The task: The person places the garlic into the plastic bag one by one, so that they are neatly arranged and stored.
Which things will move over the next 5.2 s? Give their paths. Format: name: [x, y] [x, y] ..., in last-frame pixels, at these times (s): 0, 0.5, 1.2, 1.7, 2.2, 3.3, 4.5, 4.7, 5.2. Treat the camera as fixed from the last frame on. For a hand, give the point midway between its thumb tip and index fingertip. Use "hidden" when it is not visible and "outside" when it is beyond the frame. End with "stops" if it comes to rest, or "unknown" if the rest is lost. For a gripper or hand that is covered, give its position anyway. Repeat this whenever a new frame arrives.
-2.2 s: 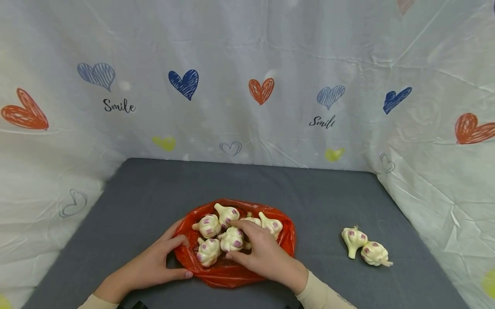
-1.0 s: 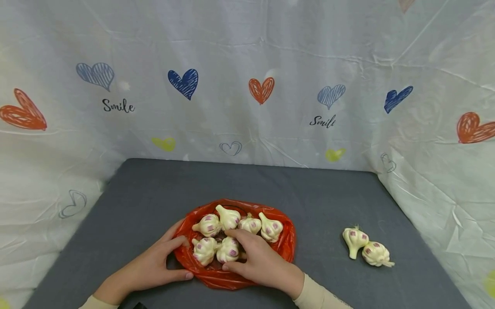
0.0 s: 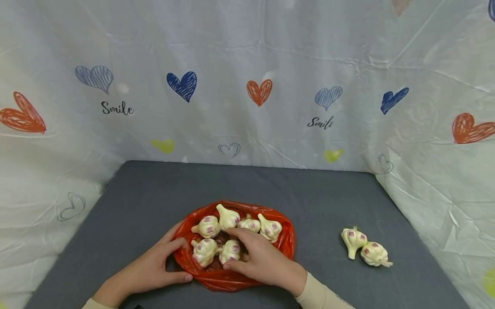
right hand: [222, 246] [225, 242] [247, 227] [265, 221] [281, 218] [311, 222] [336, 228] [342, 227] [350, 227]

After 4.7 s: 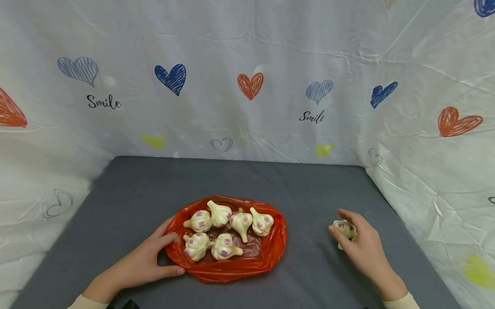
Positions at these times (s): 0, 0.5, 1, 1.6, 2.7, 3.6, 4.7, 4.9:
white garlic bulb with purple marks: [343, 230] [343, 230] [343, 231] [342, 231] [337, 228] [319, 219] [296, 216] [292, 216]
right hand: [332, 219] [340, 220] [340, 226] [336, 228] [332, 223] [314, 216] [291, 213] [287, 213]

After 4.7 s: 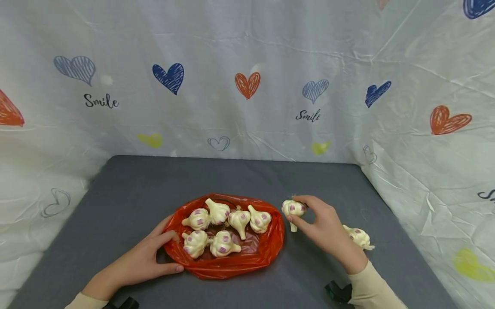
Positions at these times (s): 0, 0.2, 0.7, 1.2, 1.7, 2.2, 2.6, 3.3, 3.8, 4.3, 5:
white garlic bulb with purple marks: [293, 211] [289, 211] [279, 214] [270, 215] [261, 217] [255, 221] [246, 225] [237, 235] [235, 238] stops
right hand: [289, 210] [285, 210] [274, 213] [264, 215] [256, 216] [248, 220] [240, 226] [230, 236] stops

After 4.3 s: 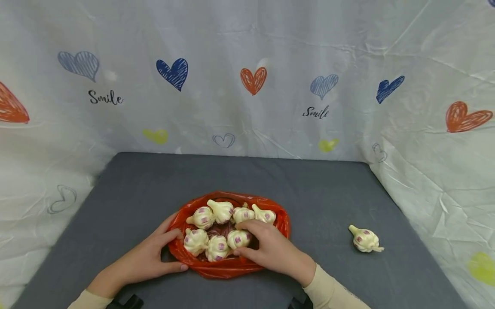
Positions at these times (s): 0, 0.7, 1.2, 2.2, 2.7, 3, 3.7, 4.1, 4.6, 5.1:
right hand: [232, 241] [235, 239] [245, 229] [273, 219] [292, 221] [307, 222] [329, 225] [339, 226] [351, 228] [357, 229]

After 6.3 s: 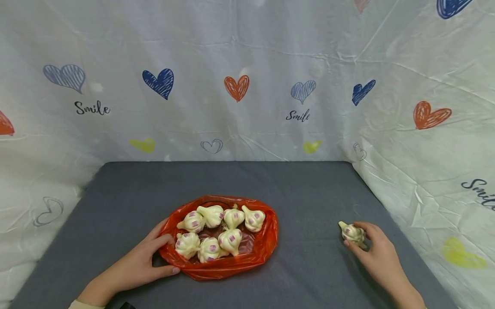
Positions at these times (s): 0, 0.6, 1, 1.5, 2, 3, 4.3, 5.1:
white garlic bulb with purple marks: [353, 233] [349, 233] [347, 232] [345, 233] [333, 223] [291, 217] [255, 230] [240, 240]
right hand: [347, 234] [346, 231] [347, 229] [346, 229] [335, 222] [297, 217] [263, 230] [253, 234]

